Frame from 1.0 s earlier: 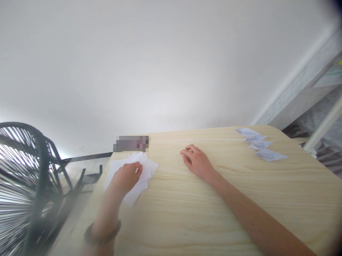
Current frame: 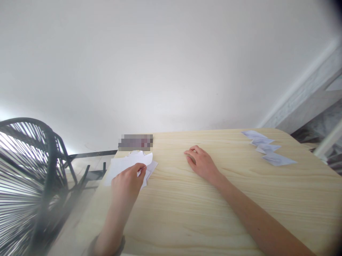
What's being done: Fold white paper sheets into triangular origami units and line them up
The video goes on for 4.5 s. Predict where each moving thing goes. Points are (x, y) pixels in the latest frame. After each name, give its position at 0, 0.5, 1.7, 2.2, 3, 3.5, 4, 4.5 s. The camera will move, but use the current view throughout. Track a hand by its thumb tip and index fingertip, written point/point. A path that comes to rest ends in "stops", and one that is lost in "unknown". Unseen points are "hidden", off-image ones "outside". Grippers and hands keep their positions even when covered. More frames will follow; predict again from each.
white square paper sheet: (141, 161) (181, 143) (191, 153) (193, 155) (192, 160) (193, 160) (194, 161) (191, 147)
left hand: (144, 170)/(143, 171) (180, 145)/(180, 145) (182, 150)/(184, 149) (185, 152)/(185, 151) (185, 153)/(187, 150) (184, 151)/(183, 155) (178, 143)/(184, 145) (185, 152)/(188, 152)
right hand: (190, 158)/(185, 154) (198, 147)/(191, 143) (200, 153)/(196, 152) (201, 153)/(196, 151) (201, 153)/(197, 155) (201, 152)/(196, 149) (206, 151)/(198, 150) (202, 149)/(200, 146)

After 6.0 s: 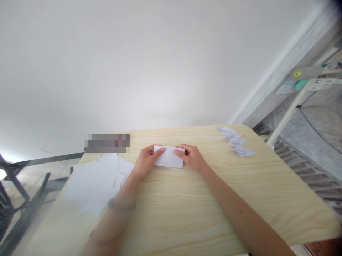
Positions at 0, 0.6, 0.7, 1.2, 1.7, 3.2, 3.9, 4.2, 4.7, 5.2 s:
white square paper sheet: (169, 157) (168, 158) (169, 158) (171, 165) (171, 167) (174, 166) (172, 162) (172, 166) (180, 160) (170, 163)
left hand: (164, 149)/(166, 150) (165, 150)/(166, 152) (165, 150)/(166, 152) (169, 154)/(168, 154) (169, 154)/(168, 157) (169, 154)/(171, 155) (166, 153)/(167, 155) (168, 154)/(168, 157) (163, 151)/(165, 153) (165, 153)/(166, 156)
right hand: (176, 152)/(175, 152) (176, 152)/(175, 154) (176, 153)/(175, 154) (175, 154)/(173, 156) (177, 156)/(176, 159) (177, 155)/(173, 157) (187, 150)/(185, 154) (176, 153)/(174, 155) (185, 149)/(183, 152) (185, 150)/(183, 153)

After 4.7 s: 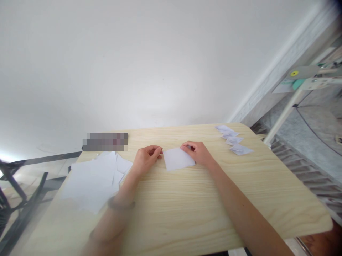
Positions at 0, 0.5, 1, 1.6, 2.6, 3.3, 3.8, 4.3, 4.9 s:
white square paper sheet: (178, 159) (168, 161) (170, 157) (170, 159) (171, 160) (172, 160) (173, 158) (170, 164) (170, 170)
left hand: (161, 149)/(163, 152) (163, 152)/(164, 155) (166, 155)/(167, 148) (166, 157)/(168, 150) (166, 157)/(170, 150) (169, 156)/(170, 151) (170, 157)/(169, 150) (167, 156)/(165, 154) (171, 158)/(171, 161)
right hand: (183, 147)/(181, 150) (183, 148)/(181, 151) (178, 151)/(177, 149) (180, 157)/(170, 153) (181, 160)/(171, 156) (179, 157)/(173, 153) (185, 157)/(182, 158) (178, 154)/(175, 154) (178, 159)/(176, 161)

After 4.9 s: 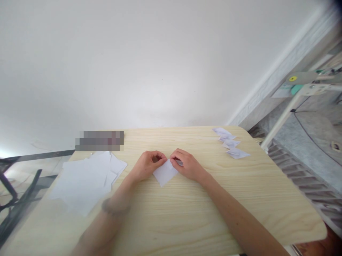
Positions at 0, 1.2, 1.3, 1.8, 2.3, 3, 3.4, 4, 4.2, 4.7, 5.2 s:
white square paper sheet: (165, 172) (168, 164) (168, 164) (169, 162) (168, 153) (170, 149) stops
left hand: (166, 160)/(166, 163) (159, 158)/(166, 158) (157, 159)/(167, 157) (161, 159)/(168, 157) (159, 159)/(166, 154) (164, 161)/(169, 156) (165, 162)/(170, 157) (165, 163)/(169, 160) (164, 163)/(172, 156) stops
right hand: (173, 161)/(172, 163) (183, 154)/(180, 154) (183, 154)/(180, 154) (182, 156)/(177, 152) (172, 168)/(169, 162) (177, 157)/(175, 158) (178, 154)/(177, 155) (177, 153)/(179, 155) stops

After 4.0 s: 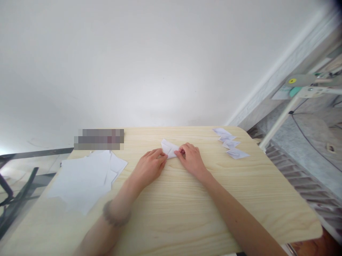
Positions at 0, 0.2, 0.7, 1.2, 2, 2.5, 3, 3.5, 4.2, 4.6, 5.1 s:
right hand: (177, 151)/(179, 154) (177, 151)/(180, 154) (176, 150)/(180, 153) (176, 150)/(180, 153) (186, 152)/(183, 147) (180, 153)/(181, 150) (176, 156)/(180, 150) (181, 152)/(183, 148) (185, 151)/(182, 144) (179, 154)/(179, 140) (177, 155)/(176, 145)

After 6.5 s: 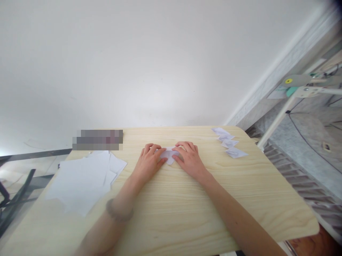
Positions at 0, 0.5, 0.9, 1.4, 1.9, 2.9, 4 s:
white square paper sheet: (170, 155) (170, 156) (169, 155) (169, 157) (170, 160) (169, 162) (173, 156)
left hand: (165, 159)/(167, 150) (166, 159)/(167, 154) (163, 158)/(161, 156) (161, 155)/(160, 150) (163, 154)/(162, 155) (168, 158)/(166, 153) (161, 156)/(165, 147)
right hand: (175, 156)/(172, 151) (176, 158)/(170, 153) (182, 155)/(178, 155) (178, 157)/(177, 154) (178, 156)/(177, 151) (173, 158)/(172, 156) (180, 153)/(181, 150)

